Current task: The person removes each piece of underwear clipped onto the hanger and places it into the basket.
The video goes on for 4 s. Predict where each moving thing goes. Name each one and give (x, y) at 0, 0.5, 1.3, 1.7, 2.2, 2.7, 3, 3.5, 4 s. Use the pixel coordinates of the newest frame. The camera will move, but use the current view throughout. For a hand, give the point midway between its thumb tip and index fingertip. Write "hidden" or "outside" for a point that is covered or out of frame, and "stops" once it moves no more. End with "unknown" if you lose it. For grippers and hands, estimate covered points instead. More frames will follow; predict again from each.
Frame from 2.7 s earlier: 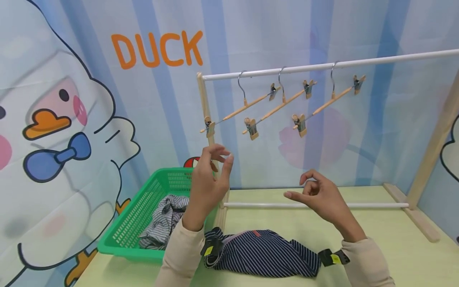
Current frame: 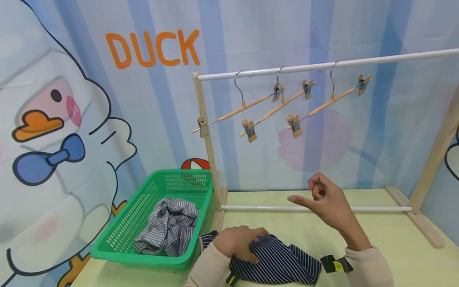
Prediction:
navy striped underwear: (271, 260) (270, 259) (260, 245) (251, 221) (242, 208) (235, 200) (230, 195) (219, 191) (205, 193)
left hand: (261, 242) (259, 247) (251, 225) (244, 205) (235, 194) (228, 188) (223, 185) (212, 180) (198, 178)

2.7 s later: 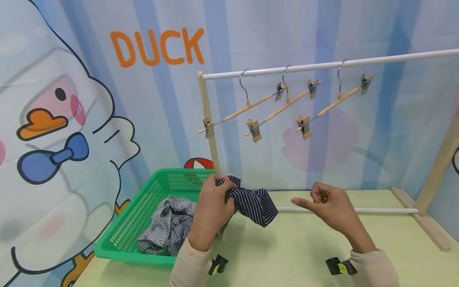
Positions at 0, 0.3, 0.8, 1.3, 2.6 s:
navy striped underwear: (242, 201) (238, 196) (226, 191) (211, 191) (189, 197)
left hand: (232, 188) (227, 184) (216, 179) (202, 177) (176, 179)

